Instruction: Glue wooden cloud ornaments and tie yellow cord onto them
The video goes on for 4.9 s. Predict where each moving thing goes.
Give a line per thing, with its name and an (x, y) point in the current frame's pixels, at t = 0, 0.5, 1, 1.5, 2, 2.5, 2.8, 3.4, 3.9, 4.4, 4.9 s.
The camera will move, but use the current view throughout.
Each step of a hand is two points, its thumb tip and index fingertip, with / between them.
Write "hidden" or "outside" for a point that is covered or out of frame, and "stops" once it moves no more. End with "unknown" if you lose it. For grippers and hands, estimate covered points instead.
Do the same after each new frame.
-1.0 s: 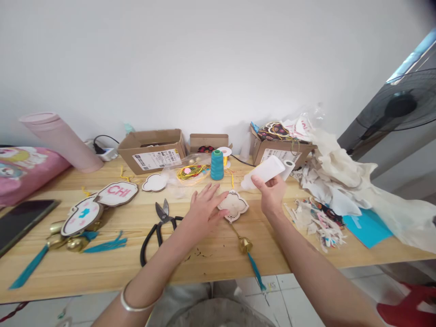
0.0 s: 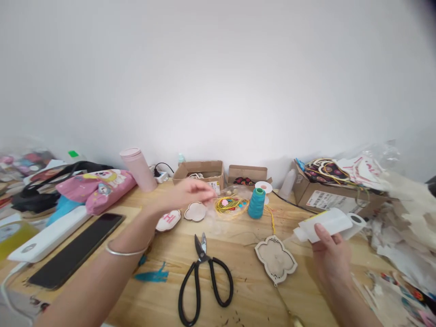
white plastic glue bottle: (325, 224) (321, 225) (322, 225) (325, 227) (307, 227) (301, 229) (299, 230) (304, 229) (323, 223) (336, 223) (337, 223)
left hand: (215, 202)/(219, 204) (225, 207)/(230, 202) (225, 202)/(226, 206) (228, 201)/(227, 206) (227, 198)/(224, 199) (266, 249)/(269, 251) (272, 271)/(271, 271) (250, 228)/(249, 230) (277, 249)/(280, 251) (282, 246)/(288, 250) (280, 262)/(286, 258)
right hand: (314, 222)/(316, 218) (313, 223)/(312, 219) (314, 224)/(314, 220) (318, 224)/(315, 221) (293, 234)/(296, 226) (286, 238)/(292, 233) (285, 239)/(292, 234) (289, 237)/(295, 230) (312, 223)/(313, 221) (325, 221)/(325, 220) (326, 221)/(325, 219)

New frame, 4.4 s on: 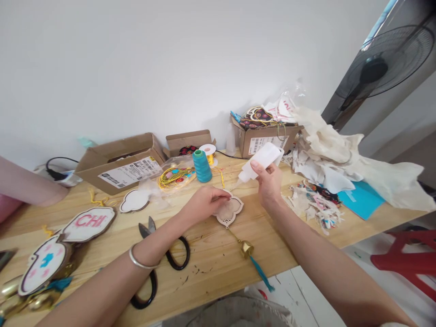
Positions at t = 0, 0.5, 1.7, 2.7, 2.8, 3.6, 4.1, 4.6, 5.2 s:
white plastic glue bottle: (261, 161) (261, 161) (261, 162) (261, 161) (261, 161) (243, 170) (243, 177) (240, 182) (256, 169)
left hand: (226, 198)/(233, 199) (226, 212)/(232, 206) (170, 181)/(168, 183) (173, 179)/(172, 181) (173, 179)/(172, 181) (184, 191)/(188, 192) (221, 230)/(223, 230) (221, 230)/(225, 229) (220, 213)/(223, 213)
right hand: (252, 162)/(254, 162) (252, 162)/(254, 161) (252, 163)/(255, 160) (252, 162)/(255, 161) (253, 162)/(255, 161) (232, 183)/(237, 174) (232, 187)/(238, 180) (229, 195)/(235, 187) (256, 165)/(253, 166)

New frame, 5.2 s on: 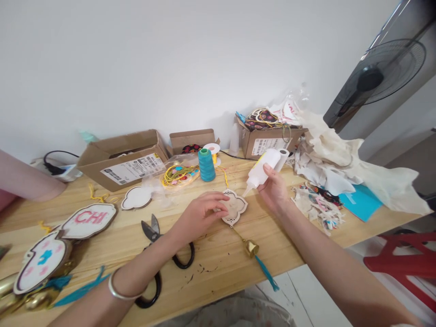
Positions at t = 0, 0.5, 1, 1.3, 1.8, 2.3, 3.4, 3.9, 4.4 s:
white plastic glue bottle: (264, 168) (271, 166) (271, 166) (271, 165) (271, 166) (271, 165) (271, 165) (307, 146) (268, 161)
left hand: (227, 212)/(228, 211) (237, 198)/(240, 199) (233, 214)/(239, 205) (233, 213)/(238, 204) (233, 215)/(237, 203) (234, 216)/(239, 201) (236, 201)/(237, 187) unknown
right hand: (264, 165)/(260, 165) (272, 162)/(267, 163) (272, 161)/(268, 163) (272, 161)/(268, 164) (272, 161)/(268, 163) (273, 160)/(268, 163) (272, 162)/(266, 163) (324, 135)/(308, 135) (272, 156)/(266, 155)

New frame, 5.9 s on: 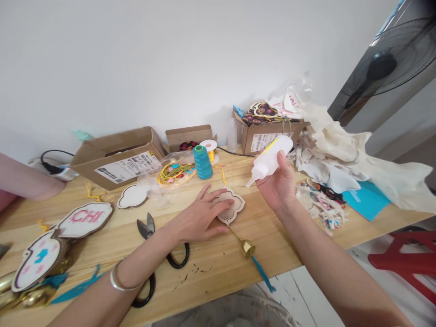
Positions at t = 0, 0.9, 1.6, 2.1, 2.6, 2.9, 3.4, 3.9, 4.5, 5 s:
white plastic glue bottle: (272, 157) (273, 156) (274, 157) (266, 161) (255, 166) (256, 166) (260, 164) (261, 163) (253, 167) (254, 165)
left hand: (227, 231)/(235, 208) (225, 232)/(233, 206) (226, 232)/(236, 207) (125, 159)/(133, 160) (171, 177)/(170, 182) (171, 177)/(172, 180) (170, 171)/(167, 176) (179, 173)/(182, 180) (217, 220)/(220, 221) (217, 218)/(221, 219)
right hand: (280, 150)/(270, 149) (282, 149)/(271, 149) (284, 148)/(273, 149) (275, 155)/(267, 152) (259, 161)/(255, 155) (259, 157)/(255, 156) (264, 157)/(257, 155) (266, 157)/(259, 157) (248, 172)/(249, 166) (250, 167)/(249, 165)

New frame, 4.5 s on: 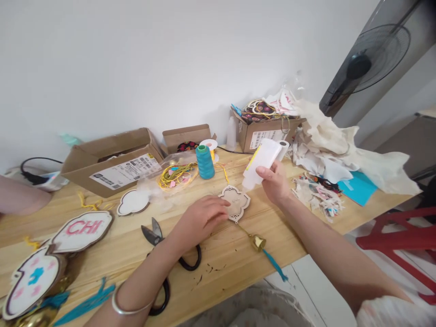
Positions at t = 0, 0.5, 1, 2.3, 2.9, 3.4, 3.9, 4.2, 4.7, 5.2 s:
white plastic glue bottle: (261, 163) (261, 161) (267, 159) (253, 169) (261, 165) (279, 166) (256, 175) (254, 176) (252, 176) (249, 178)
left hand: (227, 217)/(230, 218) (228, 215)/(232, 217) (203, 195)/(206, 203) (217, 192)/(217, 193) (212, 194)/(216, 195) (190, 183)/(193, 185) (208, 191)/(211, 189) (216, 196)/(219, 195) (228, 209)/(233, 209) (235, 221)/(236, 223)
right hand: (257, 168)/(256, 162) (258, 163)/(256, 161) (265, 158)/(261, 158) (243, 181)/(245, 173) (248, 179)/(255, 169) (259, 173)/(271, 173) (242, 186)/(249, 179) (240, 186)/(248, 181) (238, 190)/(246, 183) (237, 192)/(245, 184)

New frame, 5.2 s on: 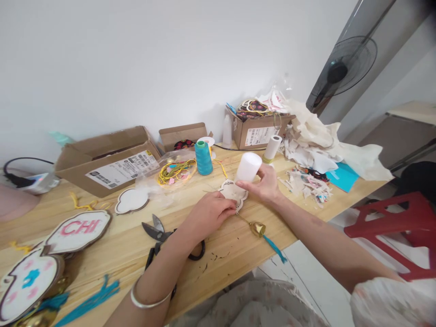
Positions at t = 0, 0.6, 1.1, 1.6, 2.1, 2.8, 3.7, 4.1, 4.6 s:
white plastic glue bottle: (247, 169) (248, 168) (256, 162) (271, 155) (275, 155) (275, 156) (273, 155) (266, 156) (263, 157)
left hand: (235, 211)/(236, 214) (235, 210)/(236, 213) (235, 209)/(237, 212) (235, 191)/(238, 193) (232, 195)/(237, 191) (236, 202)/(237, 196) (187, 183)/(189, 178) (175, 187)/(174, 198) (166, 186)/(168, 184)
right hand: (236, 183)/(244, 176) (236, 182)/(244, 176) (246, 170)/(251, 165) (259, 164)/(263, 159) (264, 163)/(267, 158) (265, 163)/(268, 159) (263, 162)/(266, 157) (256, 162)/(259, 158) (259, 160)/(257, 157)

